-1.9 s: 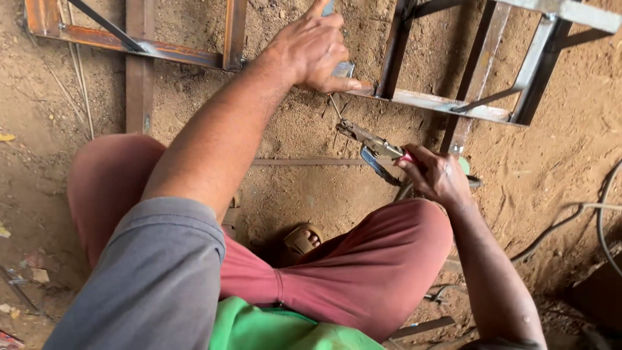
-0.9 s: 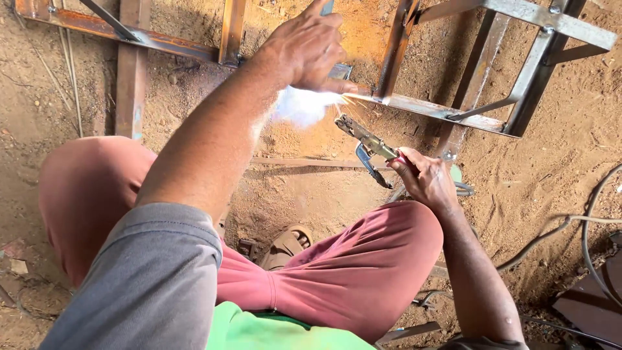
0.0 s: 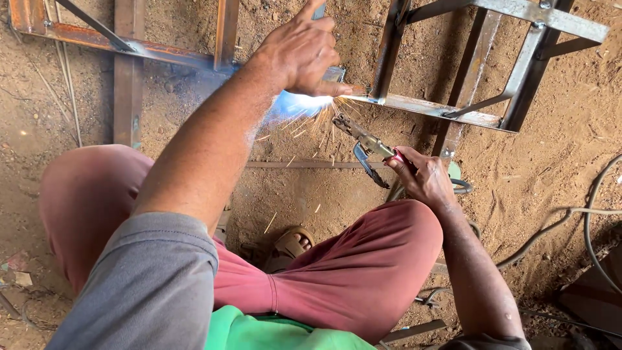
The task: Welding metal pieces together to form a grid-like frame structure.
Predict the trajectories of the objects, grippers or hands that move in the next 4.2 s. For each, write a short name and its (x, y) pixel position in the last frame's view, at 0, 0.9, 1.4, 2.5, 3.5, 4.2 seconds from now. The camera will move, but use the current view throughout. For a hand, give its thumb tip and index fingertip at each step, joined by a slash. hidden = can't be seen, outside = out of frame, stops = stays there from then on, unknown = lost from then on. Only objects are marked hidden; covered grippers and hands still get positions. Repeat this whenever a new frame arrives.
left hand: (348, 94)/(322, 65) (352, 95)/(315, 70) (351, 96)/(313, 71) (344, 97)/(311, 72) (346, 100)/(321, 71) (347, 101)/(322, 72)

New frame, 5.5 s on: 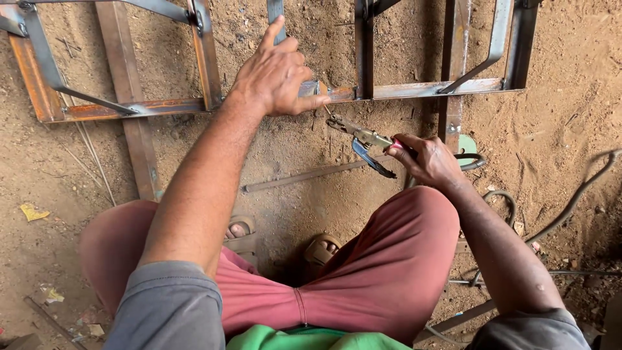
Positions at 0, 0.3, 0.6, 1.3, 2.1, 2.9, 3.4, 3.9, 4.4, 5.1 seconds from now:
red and blue electrode holder: (369, 138) (369, 136) (368, 137) (368, 135) (449, 105) (388, 158) (468, 188) (618, 298) outside (411, 108)
short welding rod stub: (328, 111) hidden hidden hidden hidden (382, 87) (440, 87) (521, 86) outside hidden
left hand: (328, 100)/(300, 82) (328, 101)/(300, 81) (327, 104)/(300, 82) (324, 104)/(301, 81) (323, 104)/(298, 86) (319, 80)/(289, 52) (314, 89)/(289, 50) (340, 80)/(297, 57) (329, 76)/(295, 35) (317, 68)/(302, 13)
right hand: (389, 152)/(396, 138) (389, 151)/(394, 137) (388, 149)/(391, 137) (387, 148)/(390, 138) (458, 118)/(434, 114) (383, 180)/(383, 168) (456, 207)/(465, 201) (606, 312)/outside (564, 260)/outside (411, 146)/(434, 118)

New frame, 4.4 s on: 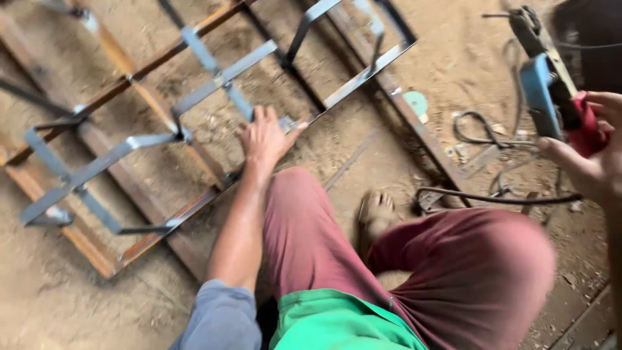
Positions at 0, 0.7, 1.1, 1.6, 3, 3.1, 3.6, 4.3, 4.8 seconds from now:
red and blue electrode holder: (552, 87) (373, 113) (356, 109) (349, 107) stops
left hand: (305, 124)/(266, 113) (294, 123)/(266, 96) (289, 114)/(273, 103) (291, 115)/(276, 107) (292, 117)/(279, 109) stops
right hand: (541, 142)/(585, 110) (391, 137)/(393, 110) (377, 124)/(376, 103) (369, 121)/(364, 101) stops

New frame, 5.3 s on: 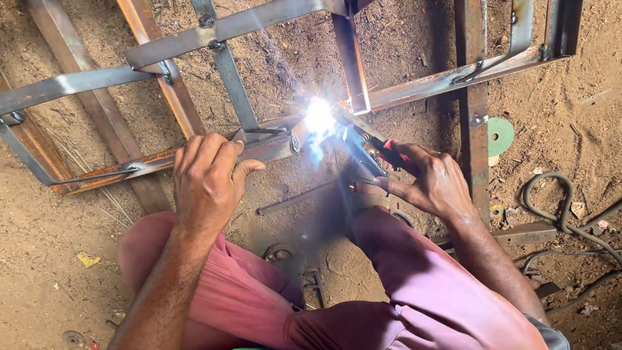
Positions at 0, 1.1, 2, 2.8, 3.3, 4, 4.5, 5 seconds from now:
red and blue electrode holder: (369, 145) (370, 141) (378, 152) outside outside (330, 297) (279, 303) (298, 297)
long welding rod: hidden hidden hidden hidden hidden hidden (144, 177) (103, 329)
left hand: (261, 163)/(242, 148) (263, 162)/(242, 146) (261, 165)/(245, 150) (273, 156)/(255, 147) (280, 141)/(273, 131) (158, 193)/(161, 188) (169, 206)/(172, 206) (159, 320)/(163, 309)
right hand: (378, 183)/(396, 142) (375, 183)/(395, 147) (377, 189)/(395, 147) outside outside (309, 323)/(336, 274) outside/(293, 288) (293, 342)/(295, 276)

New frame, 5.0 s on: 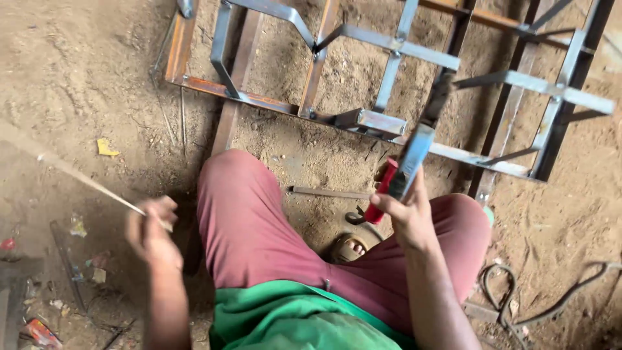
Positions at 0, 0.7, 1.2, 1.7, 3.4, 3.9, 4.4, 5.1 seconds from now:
red and blue electrode holder: (414, 154) (456, 161) (411, 159) (408, 161) (318, 230) (276, 258) (255, 239) (252, 235)
long welding rod: (83, 178) (283, 55) (312, 115) (285, 111) (338, 98) (280, 147) (269, 148) (268, 151)
left hand: (147, 207)/(152, 203) (274, 82)/(288, 88) (330, 111)/(326, 107) (319, 111)/(314, 105) unknown
right hand: (375, 202)/(400, 155) (424, 188)/(430, 158) (401, 179)/(415, 151) (392, 184)/(417, 145) (314, 276)/(332, 249) (287, 305)/(312, 268) (260, 278)/(281, 276) (257, 277)/(279, 259)

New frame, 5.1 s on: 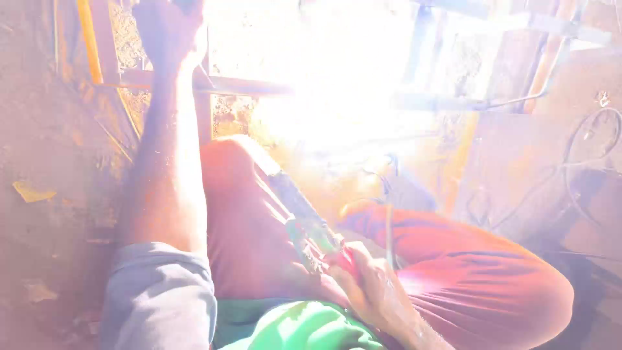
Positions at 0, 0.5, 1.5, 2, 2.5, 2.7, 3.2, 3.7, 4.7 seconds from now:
left hand: outside outside outside/(181, 3) outside outside outside/(191, 2) outside/(185, 0) (214, 0)/(186, 4) outside/(200, 14)
right hand: (334, 274)/(345, 248) (334, 271)/(342, 246) (337, 273)/(353, 265) (336, 272)/(343, 256) (337, 273)/(345, 256) (336, 274)/(344, 256) (336, 276)/(352, 265) (336, 273)/(353, 265) (335, 273)/(342, 253)

